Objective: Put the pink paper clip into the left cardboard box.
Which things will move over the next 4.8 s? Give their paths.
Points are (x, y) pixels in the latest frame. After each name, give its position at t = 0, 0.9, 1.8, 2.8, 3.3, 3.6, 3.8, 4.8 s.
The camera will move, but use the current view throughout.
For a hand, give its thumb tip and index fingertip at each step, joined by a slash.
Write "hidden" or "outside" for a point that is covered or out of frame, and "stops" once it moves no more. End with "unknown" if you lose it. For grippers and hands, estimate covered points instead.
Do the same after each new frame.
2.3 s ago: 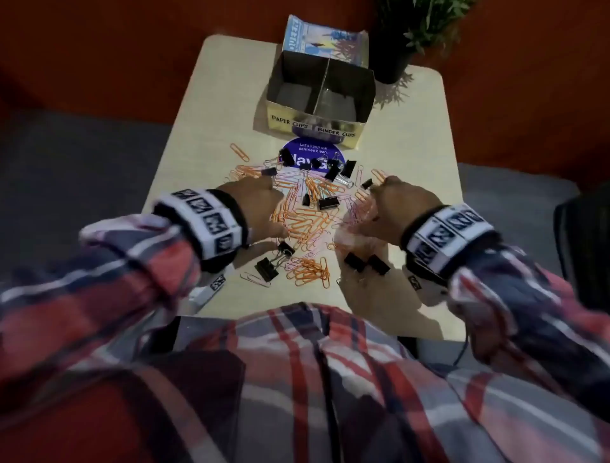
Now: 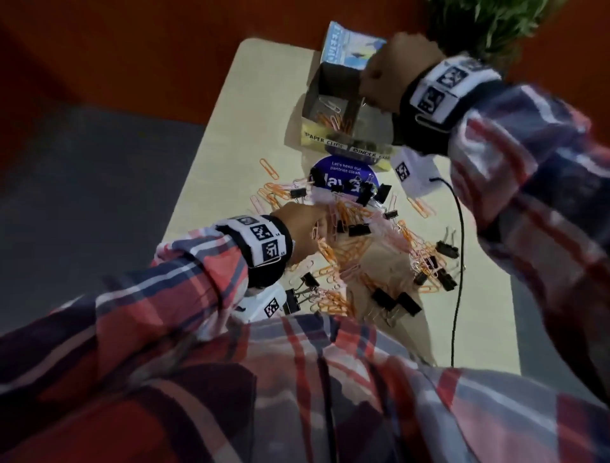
bunch of pink paper clips: (383, 227) (383, 227) (385, 222) (367, 216) (347, 109) (324, 126) stops

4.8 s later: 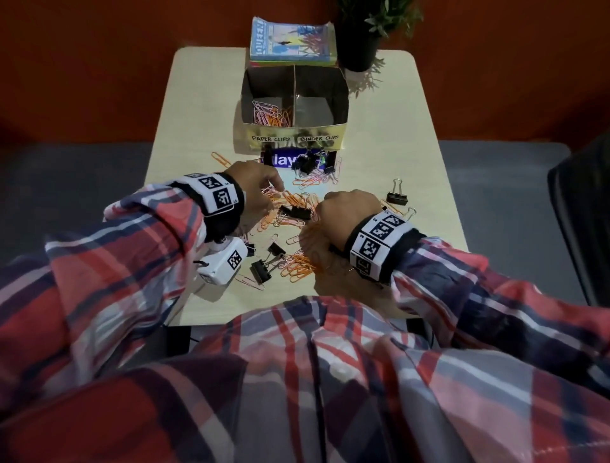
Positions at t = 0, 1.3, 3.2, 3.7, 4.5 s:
left hand: (273, 204)/(281, 187) (285, 242)/(272, 200) (292, 238)/(289, 201) (281, 213)/(290, 204) (277, 103)/(274, 97)
right hand: (323, 218)/(323, 214) (294, 220)/(311, 208) (267, 74)/(268, 79) (316, 108)/(324, 123) (341, 218)/(329, 203)

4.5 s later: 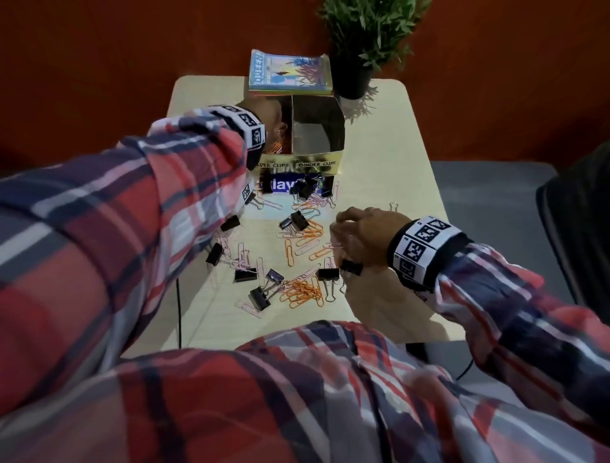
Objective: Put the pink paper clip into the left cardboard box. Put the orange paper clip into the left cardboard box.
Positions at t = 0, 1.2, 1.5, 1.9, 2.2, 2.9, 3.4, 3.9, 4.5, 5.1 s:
bunch of orange paper clips: (302, 292) (294, 253) (290, 248) (291, 245) (285, 243) (273, 119) (272, 130) (272, 142) hidden hidden
left hand: (276, 132)/(272, 125) (289, 250)/(292, 242) (286, 246)/(286, 240) (285, 246)/(289, 243) (280, 244)/(284, 239) (264, 119)/(267, 115) (306, 180)/(304, 167) (321, 279)/(341, 262) (322, 262)/(313, 231) (313, 236)/(313, 215)
right hand: (340, 243)/(327, 227) (311, 229)/(311, 228) (322, 222)/(328, 220) (282, 116)/(283, 124) (262, 117)/(267, 115) (376, 233)/(381, 234) (378, 252)/(388, 255) (370, 231)/(380, 231) (331, 228)/(332, 222) (334, 221)/(341, 216)

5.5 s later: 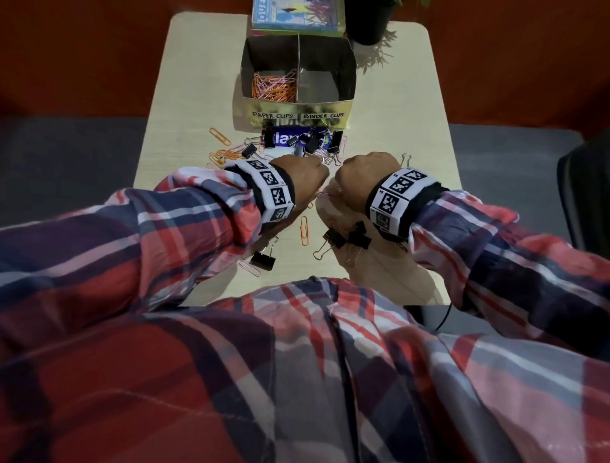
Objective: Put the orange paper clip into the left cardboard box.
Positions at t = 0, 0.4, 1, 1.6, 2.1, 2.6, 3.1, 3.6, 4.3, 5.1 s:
bunch of orange and pink paper clips: (225, 157) (225, 157) (225, 157) (225, 157) (225, 154) (236, 154) (239, 163) (234, 167) (240, 171) (244, 188)
black binder clip: (228, 177) (228, 177) (228, 177) (228, 177) (228, 177) (228, 177) (247, 171) (243, 175) (253, 175) (277, 168)
left hand: (312, 188)/(316, 179) (300, 177)/(298, 172) (267, 81)/(259, 86) (220, 175)/(220, 165) (204, 158)/(224, 138) (221, 157)/(241, 144) (239, 164)/(238, 159) (232, 169)/(233, 162) (240, 167)/(240, 162) (237, 188)/(244, 176)
right hand: (332, 186)/(348, 184) (352, 189)/(356, 186) (347, 192)/(350, 191) (304, 87)/(305, 92) (266, 68)/(269, 71) (269, 154)/(283, 158) (293, 202)/(302, 205) (315, 209)/(314, 200) (278, 189)/(281, 176) (305, 225)/(335, 194)

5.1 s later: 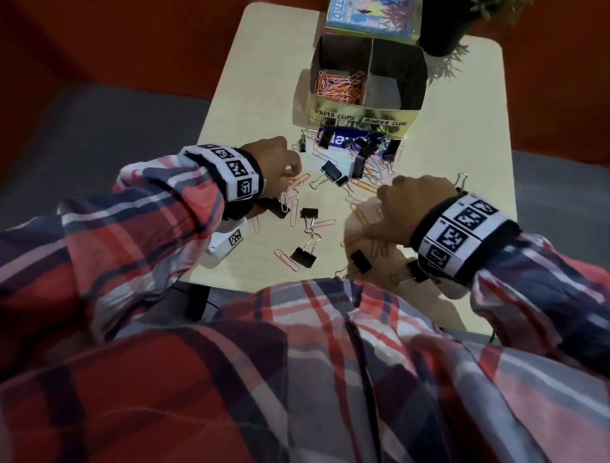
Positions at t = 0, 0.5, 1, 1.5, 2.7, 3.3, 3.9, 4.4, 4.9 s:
bunch of orange and pink paper clips: (295, 182) (316, 181) (337, 59) (341, 84) hidden hidden hidden hidden hidden
left hand: (288, 181)/(296, 170) (305, 180)/(316, 176) (328, 77)/(335, 68) (349, 50)/(346, 41) (298, 182)/(297, 185) (272, 149)/(265, 156) (238, 220)/(239, 228) (291, 229)/(308, 208) (303, 224)/(318, 210)
right hand: (352, 229)/(385, 202) (342, 201)/(347, 201) (342, 198)/(349, 200) (336, 204)/(352, 211) (336, 45)/(343, 48) (341, 130)/(343, 139) (365, 208)/(337, 195) (363, 206)/(347, 186) (351, 220)/(361, 206)

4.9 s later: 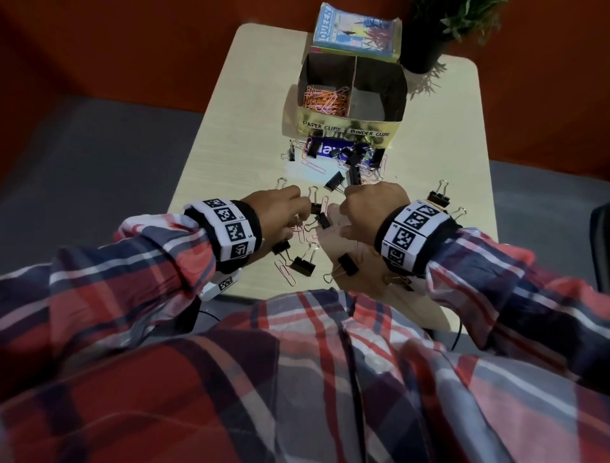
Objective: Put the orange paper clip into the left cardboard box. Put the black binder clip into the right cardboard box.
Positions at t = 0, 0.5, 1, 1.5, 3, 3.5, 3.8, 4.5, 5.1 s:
few pink paper clips: (285, 273) (285, 273) (285, 273) (285, 273) (290, 273) (289, 260) (288, 259) (330, 229) (330, 229)
few orange paper clips: (368, 246) (368, 246) (368, 246) (368, 246) (368, 246) (367, 234) (367, 228) (374, 217) (374, 217)
small black binder clip: (323, 221) (323, 221) (323, 221) (323, 221) (323, 221) (323, 221) (323, 221) (337, 213) (297, 206)
left hand: (292, 229)/(306, 215) (292, 216)/(290, 217) (333, 81)/(330, 79) (293, 198)/(288, 189) (291, 266)/(288, 266) (290, 258)/(288, 251) (284, 256)/(282, 256) (341, 209)/(355, 202) (298, 208)/(306, 208)
right hand: (338, 224)/(348, 212) (349, 240)/(338, 216) (340, 218)/(340, 221) (348, 217)/(355, 216) (362, 140)/(374, 147) (368, 228)/(374, 229) (370, 231)/(375, 201) (385, 212)/(378, 209) (382, 209)/(374, 210)

